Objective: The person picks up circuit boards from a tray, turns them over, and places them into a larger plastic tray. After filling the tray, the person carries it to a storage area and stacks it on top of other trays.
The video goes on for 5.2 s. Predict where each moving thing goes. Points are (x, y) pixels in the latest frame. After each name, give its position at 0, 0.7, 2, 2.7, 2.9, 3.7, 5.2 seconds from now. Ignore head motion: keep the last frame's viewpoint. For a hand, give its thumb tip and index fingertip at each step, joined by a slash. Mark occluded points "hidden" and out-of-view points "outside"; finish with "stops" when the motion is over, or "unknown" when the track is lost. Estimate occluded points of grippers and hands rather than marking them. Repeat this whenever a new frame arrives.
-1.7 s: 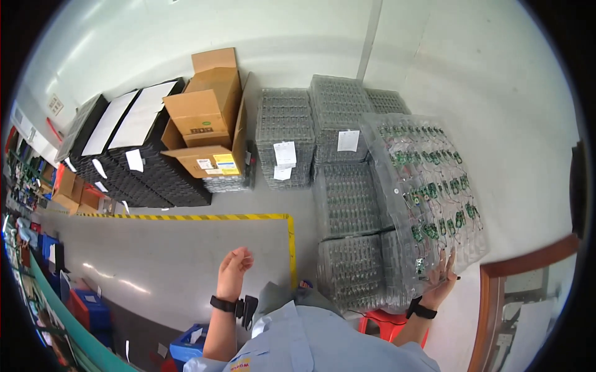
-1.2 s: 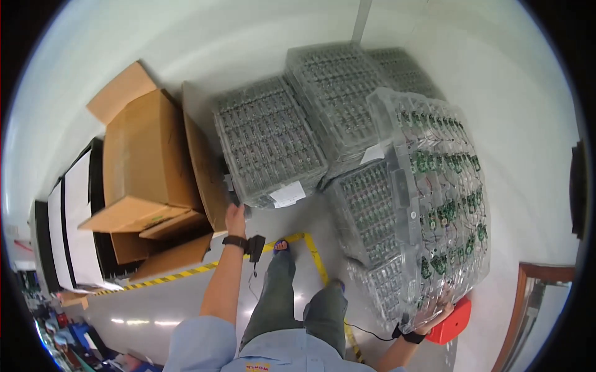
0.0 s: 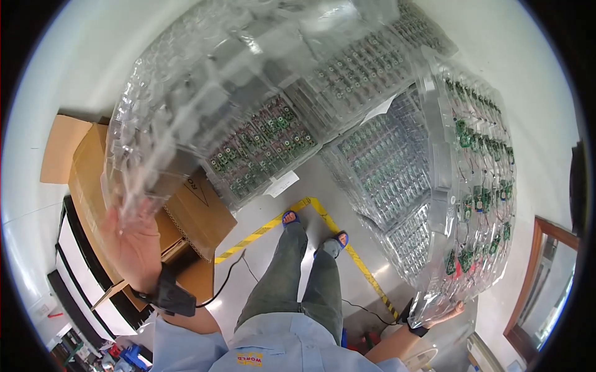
clear plastic tray with circuit boards: (470, 181) (484, 196) (410, 119) (405, 122) stops
empty clear plastic tray: (233, 93) (364, 69) (371, 101) stops
black pen: hidden hidden (404, 174) (411, 163) (413, 166) (451, 207) (293, 200)
small green circuit board with wires: hidden hidden hidden (409, 156) (406, 157) (442, 180) (282, 201)
small green circuit board with wires: hidden hidden (382, 168) hidden hidden hidden (258, 206)
left hand: (104, 212)/(111, 187) (354, 134)/(343, 125) (386, 182)/(381, 174) (388, 173)/(385, 165) (388, 173)/(385, 165) (398, 168)/(396, 163) (257, 208)/(256, 212)
right hand: (461, 302)/(460, 279) (466, 295)/(469, 279) (403, 175)/(408, 163) (399, 160)/(405, 158) (398, 161)/(403, 159) (441, 187)/(440, 185) (285, 203)/(287, 198)

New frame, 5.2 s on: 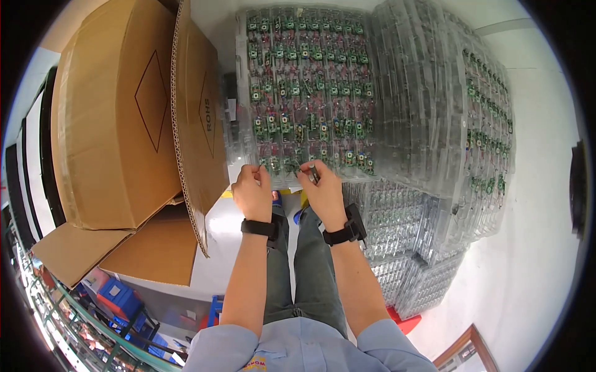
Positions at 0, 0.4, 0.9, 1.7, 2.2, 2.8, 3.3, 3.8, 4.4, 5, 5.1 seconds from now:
black pen: (315, 175) (289, 178) (362, 176) (468, 176) (477, 179) (503, 214) (308, 184) (456, 256) (477, 176) (501, 209) (500, 193)
small green circuit board with wires: hidden hidden hidden (448, 207) (349, 187) (290, 164) hidden hidden hidden hidden hidden
small green circuit board with wires: hidden hidden hidden (464, 172) (471, 177) (500, 200) (307, 165) hidden hidden hidden hidden
small green circuit board with wires: hidden hidden hidden hidden hidden hidden hidden hidden hidden (499, 204) (497, 188)
left hand: (262, 167)/(257, 171) (261, 172)/(257, 176) (276, 196)/(278, 181) (445, 210)/(448, 202) (355, 192)/(352, 188) (281, 161)/(290, 158) (286, 183)/(291, 167) (270, 183)/(278, 166) (395, 208)/(417, 193) (472, 202)/(487, 188) (475, 191)/(482, 185)
right hand: (302, 175)/(307, 169) (285, 172)/(274, 165) (325, 223)/(324, 200) (463, 178)/(472, 181) (469, 180)/(475, 174) (501, 207)/(503, 198) (311, 173)/(299, 161) (453, 231)/(454, 223) (468, 179)/(475, 178) (494, 201)/(494, 199) (491, 188)/(492, 187)

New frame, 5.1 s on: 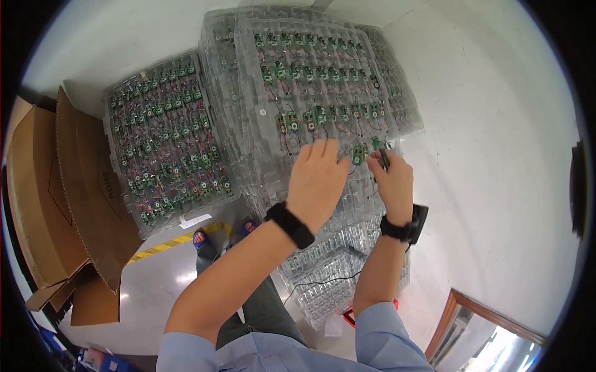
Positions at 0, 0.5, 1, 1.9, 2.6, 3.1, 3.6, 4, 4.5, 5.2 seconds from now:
black pen: (385, 159) (392, 149) (449, 238) (203, 209) (196, 198) (222, 191) (209, 206) (211, 214) (271, 226) (361, 239)
small green circuit board with wires: (376, 156) (377, 144) (431, 201) (190, 198) (194, 195) (197, 192) (197, 192) (197, 192) (197, 192) hidden
small green circuit board with wires: (359, 154) (358, 153) (358, 151) (175, 203) (172, 203) (169, 203) (169, 203) (169, 203) hidden hidden
left hand: (332, 173)/(339, 162) (342, 175)/(339, 173) (348, 178)/(349, 171) (177, 205)/(175, 206) (170, 198)/(173, 182) (190, 224)/(188, 205) (201, 216)/(193, 197) (195, 224)/(185, 204) (190, 219)/(180, 196) (239, 214)/(241, 207)
right hand: (367, 159)/(373, 156) (376, 150)/(381, 151) (429, 209)/(430, 209) (202, 202)/(189, 195) (193, 202)/(196, 194) (210, 191)/(212, 184) (202, 205)/(201, 189) (208, 213)/(198, 190) (211, 222)/(205, 201) (374, 219)/(361, 211)

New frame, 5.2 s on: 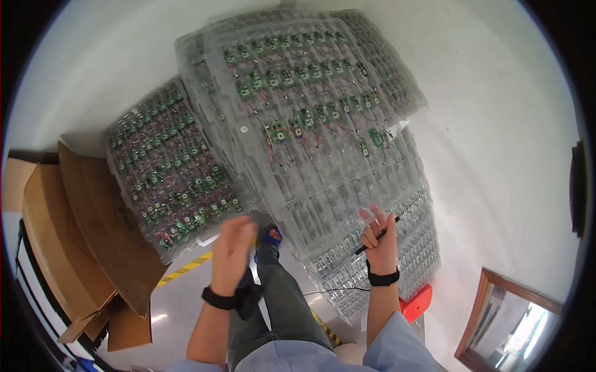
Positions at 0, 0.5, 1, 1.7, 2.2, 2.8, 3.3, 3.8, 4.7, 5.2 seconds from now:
clear plastic tray with circuit boards: (312, 130) (307, 126) (217, 179) (160, 189) (166, 180) (165, 176) (165, 176) hidden hidden hidden
empty clear plastic tray: (279, 107) (279, 107) (279, 107) (279, 107) (279, 107) (279, 107) (290, 111) (148, 183) (157, 180) (157, 180)
black pen: (377, 235) (376, 229) (323, 280) (230, 261) (231, 250) (293, 253) (328, 230) (209, 288) (211, 258) (276, 275)
left hand: (245, 229)/(248, 221) (293, 235)/(275, 220) (229, 292)/(200, 259) (170, 253)/(157, 242) (168, 241)/(151, 232) (165, 241)/(150, 233) (168, 270)/(155, 261) (179, 307)/(174, 300) (186, 332)/(182, 327) (240, 336)/(235, 332)
right hand: (387, 212)/(373, 206) (380, 214)/(375, 200) (327, 271)/(327, 244) (221, 245)/(220, 236) (212, 235)/(219, 238) (309, 223)/(295, 227) (331, 199)/(324, 204) (202, 269)/(201, 265) (190, 235)/(201, 243) (256, 261)/(258, 264)

